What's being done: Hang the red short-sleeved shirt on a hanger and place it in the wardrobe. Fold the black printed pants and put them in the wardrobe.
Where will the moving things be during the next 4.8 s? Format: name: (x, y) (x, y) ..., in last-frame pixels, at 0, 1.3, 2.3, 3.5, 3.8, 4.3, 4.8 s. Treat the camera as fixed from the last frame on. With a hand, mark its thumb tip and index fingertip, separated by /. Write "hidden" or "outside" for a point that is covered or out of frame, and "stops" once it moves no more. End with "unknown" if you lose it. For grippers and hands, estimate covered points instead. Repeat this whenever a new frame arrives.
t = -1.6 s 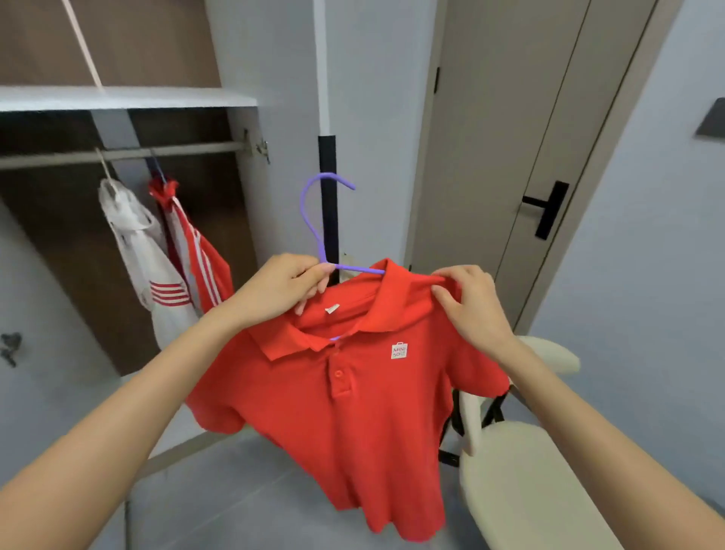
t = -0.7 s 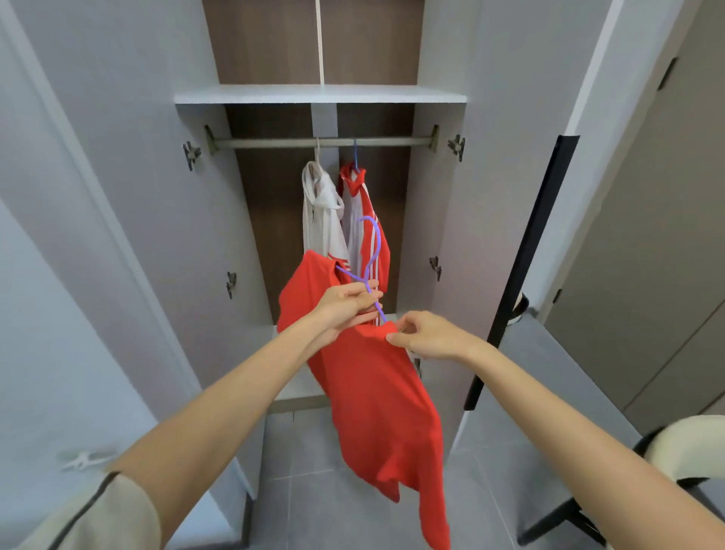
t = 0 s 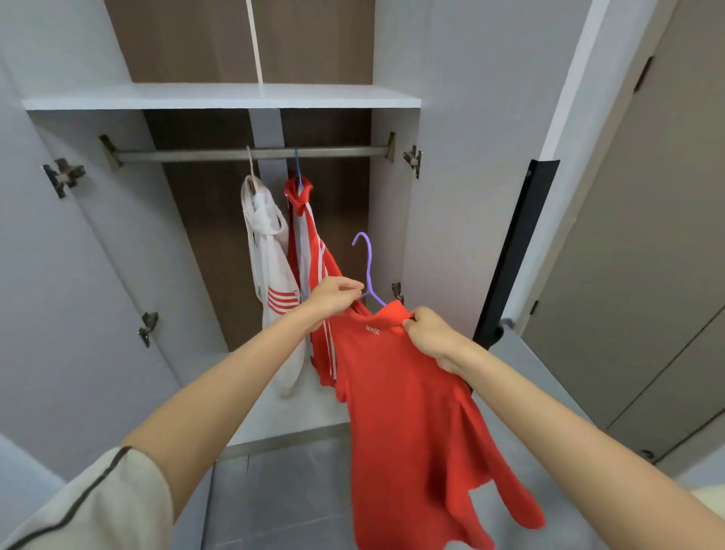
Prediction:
red polo shirt: (406, 420) (356, 271) (347, 266) (347, 266) (347, 266) hidden hidden
purple hanger: (370, 291) (320, 171) (321, 170) hidden hidden hidden hidden
left hand: (359, 288)/(365, 285) (319, 214)/(308, 186) (316, 229)/(315, 209) outside outside unknown
right hand: (407, 318)/(402, 325) (339, 198)/(340, 202) (356, 240)/(349, 237) outside unknown

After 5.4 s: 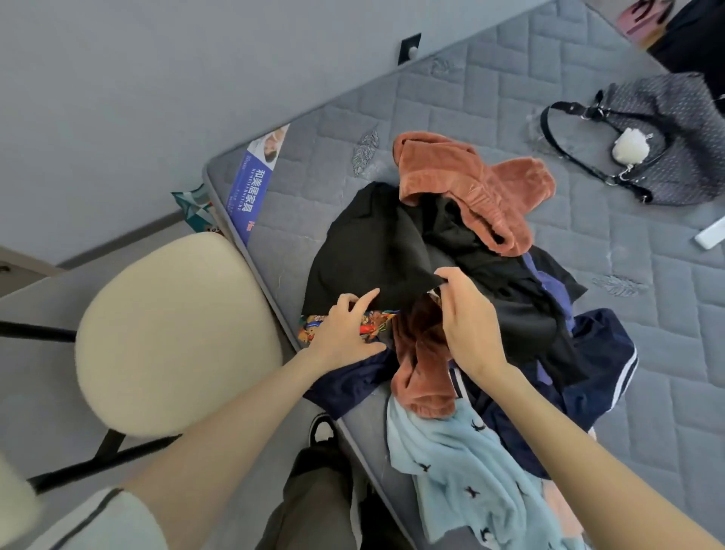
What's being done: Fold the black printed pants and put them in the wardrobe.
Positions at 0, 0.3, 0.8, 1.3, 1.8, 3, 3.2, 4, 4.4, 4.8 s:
black garment with teddy bear print: (425, 272) (420, 296) (250, 417) outside (188, 515) (237, 306) (261, 303) (285, 266) (301, 267) (289, 267)
left hand: (382, 344)/(375, 291) (331, 342)/(339, 306) outside unknown
right hand: (447, 289)/(434, 271) (443, 333)/(429, 315) (314, 353)/(294, 327) unknown

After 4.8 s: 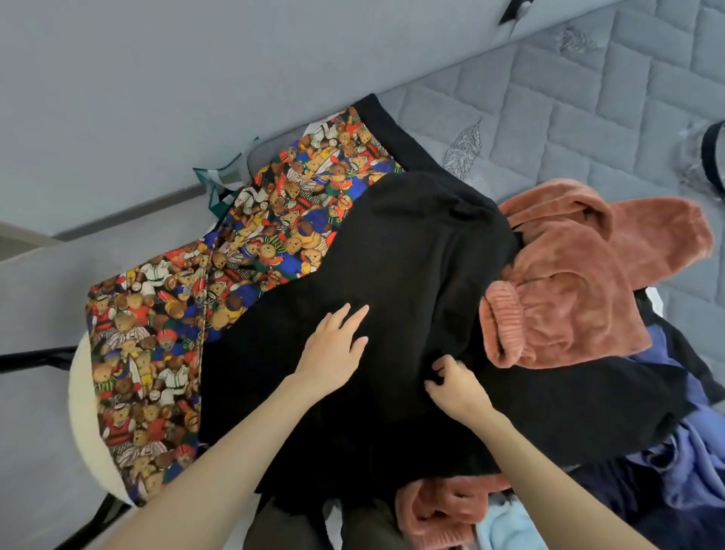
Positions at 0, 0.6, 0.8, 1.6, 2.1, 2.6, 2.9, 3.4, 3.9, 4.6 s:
black garment with teddy bear print: (346, 312) (334, 341) (329, 375) (373, 449) outside outside outside outside outside (168, 380)
left hand: (364, 334)/(363, 301) (355, 443)/(355, 399) (374, 499)/(374, 456) outside/(464, 536) outside outside outside outside outside outside/(9, 328)
right hand: (425, 381)/(432, 366) (455, 426)/(459, 421) (438, 514)/(444, 511) (565, 517)/(566, 490) outside outside outside outside outside (88, 296)/(79, 287)

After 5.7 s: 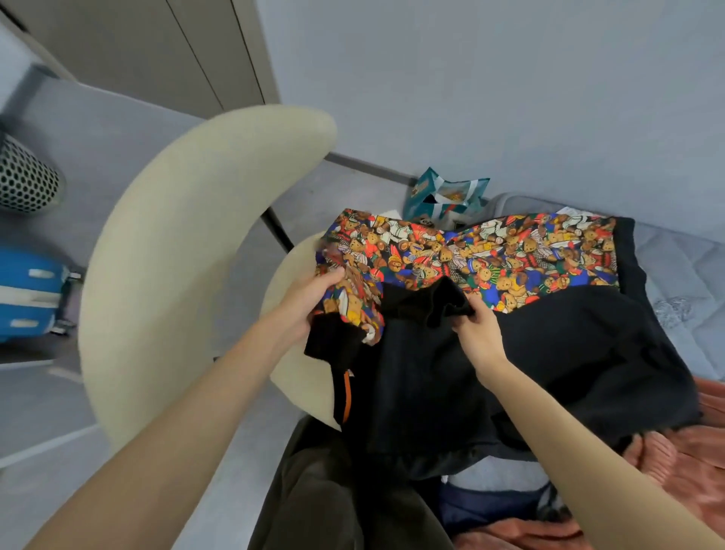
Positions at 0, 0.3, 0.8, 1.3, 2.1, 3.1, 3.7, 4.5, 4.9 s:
black garment with teddy bear print: (476, 340) (506, 341) (518, 320) (525, 356) (485, 351) (463, 313) (460, 327) (458, 344) (454, 336)
left hand: (349, 273)/(347, 276) (383, 107)/(404, 127) (434, 42)/(453, 42) (429, 301)/(419, 286) (375, 439)/(358, 406) (391, 287)/(393, 251) (358, 319)/(339, 290) (359, 330)/(346, 317) (365, 311)/(333, 289)
right hand: (457, 318)/(446, 307) (493, 283)/(481, 254) (484, 181)/(467, 176) (474, 289)/(486, 284) (456, 454)/(456, 428) (405, 287)/(414, 259) (366, 380)/(375, 373) (372, 441)/(386, 431) (342, 418)/(369, 374)

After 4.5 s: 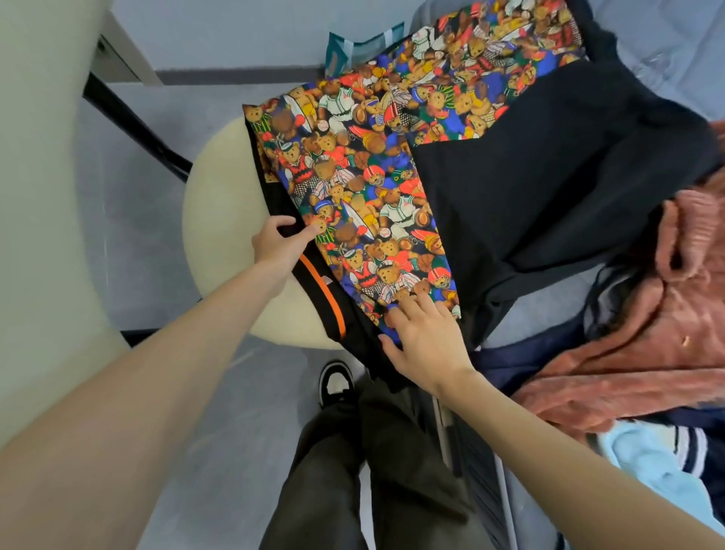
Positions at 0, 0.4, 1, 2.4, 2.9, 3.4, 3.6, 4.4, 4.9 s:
black garment with teddy bear print: (436, 181) (428, 183) (433, 167) (486, 156) (484, 148) (447, 152) (439, 146) (479, 149) (482, 154)
left hand: (314, 223)/(293, 218) (313, 201)/(266, 196) (268, 187)/(239, 158) (397, 147)/(391, 113) (374, 148)/(334, 92) (318, 127)/(301, 64) (316, 48)/outside (459, 147)/(442, 105) (481, 283)/(491, 228)
right hand: (380, 338)/(393, 322) (338, 336)/(349, 272) (342, 308)/(319, 264) (448, 223)/(457, 184) (412, 254)/(423, 190) (406, 242)/(373, 173) (395, 218)/(373, 138) (528, 196)/(567, 178) (561, 210)/(575, 223)

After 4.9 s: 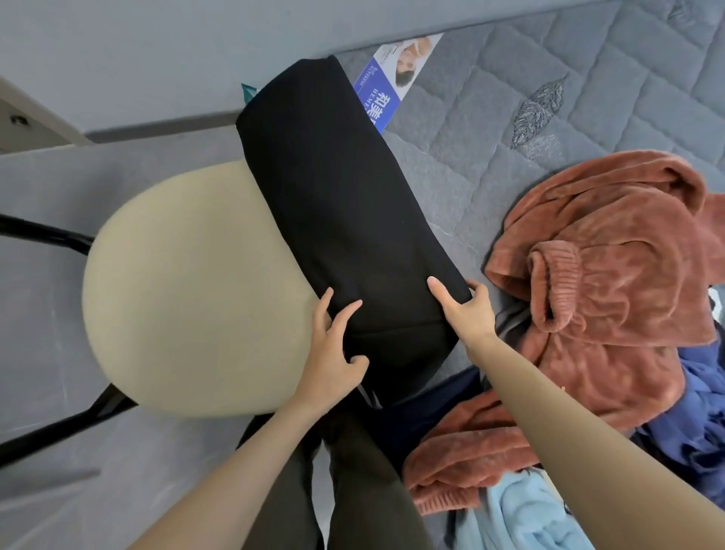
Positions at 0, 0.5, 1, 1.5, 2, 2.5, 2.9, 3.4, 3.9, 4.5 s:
black garment with teddy bear print: (351, 227) (346, 246) (326, 277) (305, 276) (310, 260) (314, 255) (310, 248) outside (203, 273) (209, 232)
left hand: (361, 354)/(362, 302) (359, 354)/(347, 360) (292, 410)/(294, 410) (252, 420)/(265, 414) (299, 318)/(288, 283) (275, 232)/(245, 197) (273, 200)/(243, 183) outside (147, 299)/(137, 282) (147, 247)/(149, 248)
right hand: (429, 277)/(459, 278) (432, 294)/(444, 298) (398, 371)/(435, 321) (399, 394)/(384, 387) (330, 321)/(337, 282) (341, 234)/(368, 193) (318, 211)/(357, 166) outside (242, 279)/(275, 269) (251, 221)/(272, 211)

